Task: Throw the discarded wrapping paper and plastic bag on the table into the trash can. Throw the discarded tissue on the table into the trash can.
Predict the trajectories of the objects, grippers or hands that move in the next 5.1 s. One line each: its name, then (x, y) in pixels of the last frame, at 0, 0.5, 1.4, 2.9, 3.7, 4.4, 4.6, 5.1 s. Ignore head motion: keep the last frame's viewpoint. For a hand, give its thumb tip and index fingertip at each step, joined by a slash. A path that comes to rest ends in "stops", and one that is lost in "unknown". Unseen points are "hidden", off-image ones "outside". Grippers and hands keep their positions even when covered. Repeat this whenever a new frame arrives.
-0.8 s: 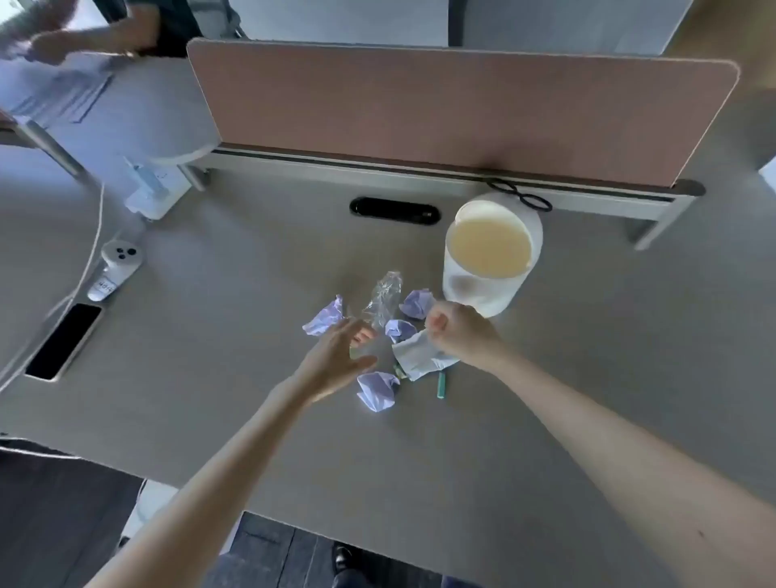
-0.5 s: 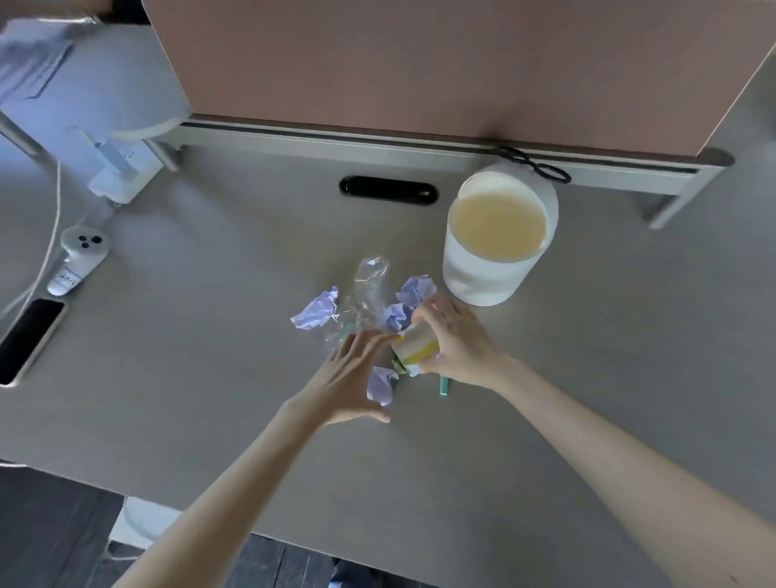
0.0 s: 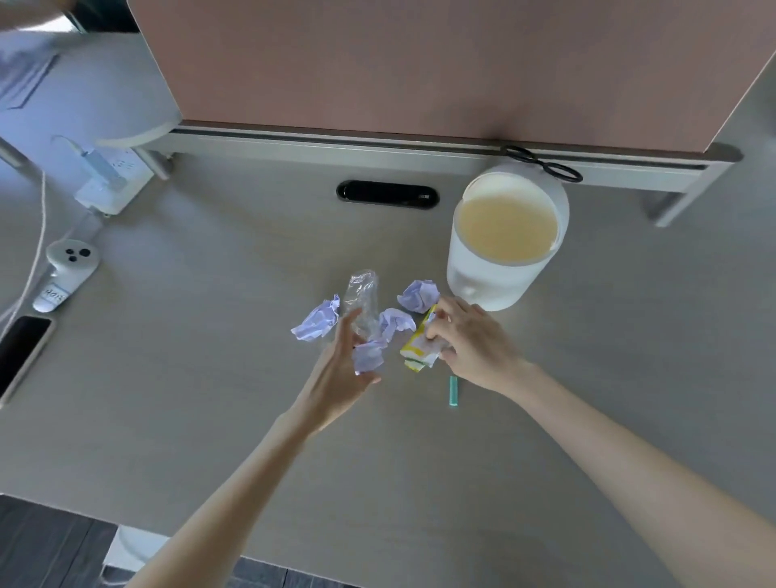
elongated crumpled purple paper: (316, 320) (316, 320) (316, 320) (316, 320) (316, 320) (345, 318) (346, 301) (486, 214)
crumpled purple paper wad: (369, 355) (343, 334) (342, 273) hidden hidden hidden hidden hidden
small crumpled purple paper: (395, 321) (393, 329) (495, 178) hidden hidden hidden hidden hidden
crumpled purple paper ball: (418, 296) (418, 296) (418, 296) (418, 296) (418, 296) (441, 227) (486, 217) hidden
clear plastic bag: (361, 301) (370, 311) (392, 272) hidden (503, 236) hidden hidden hidden
white and yellow wrapper: (422, 344) (402, 351) (485, 205) hidden (512, 252) stops
short teal straw: (353, 341) (353, 341) (353, 341) (353, 341) (353, 341) (353, 332) (356, 312) (502, 217)
left hand: (376, 377)/(364, 310) (357, 341)/(355, 341) (354, 276)/(351, 288) (500, 242)/(527, 238) (376, 358)/(367, 308) (353, 336)/(353, 333) (359, 314)/(360, 314) (491, 222)/(491, 217)
right hand: (449, 348)/(439, 341) (425, 334)/(423, 342) (520, 202)/(510, 190) (612, 279)/(598, 273) (460, 322)/(443, 308) (435, 223)/(441, 210) (480, 218)/(490, 205) (604, 244)/(588, 237)

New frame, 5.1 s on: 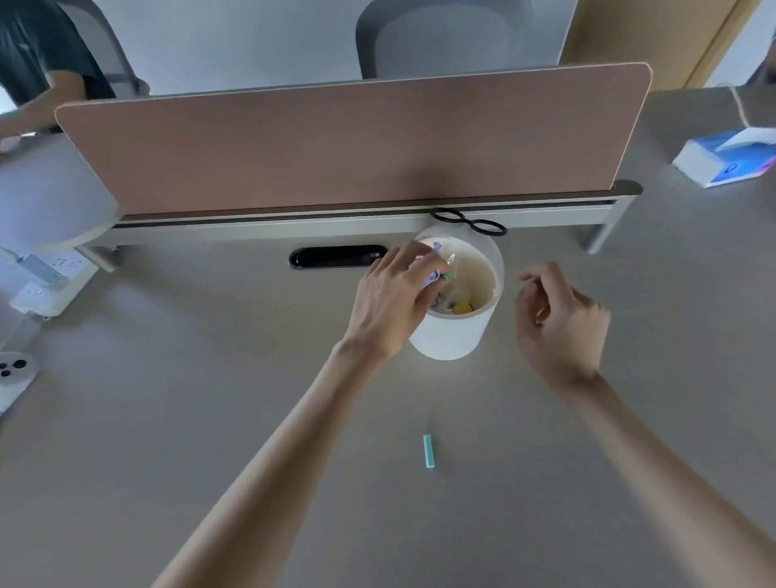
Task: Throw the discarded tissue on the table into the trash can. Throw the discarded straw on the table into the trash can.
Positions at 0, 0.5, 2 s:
left hand: (438, 281)/(437, 275) (433, 280)/(448, 272) (335, 366)/(352, 368)
right hand: (543, 289)/(527, 285) (530, 337)/(520, 321) (465, 284)/(463, 268)

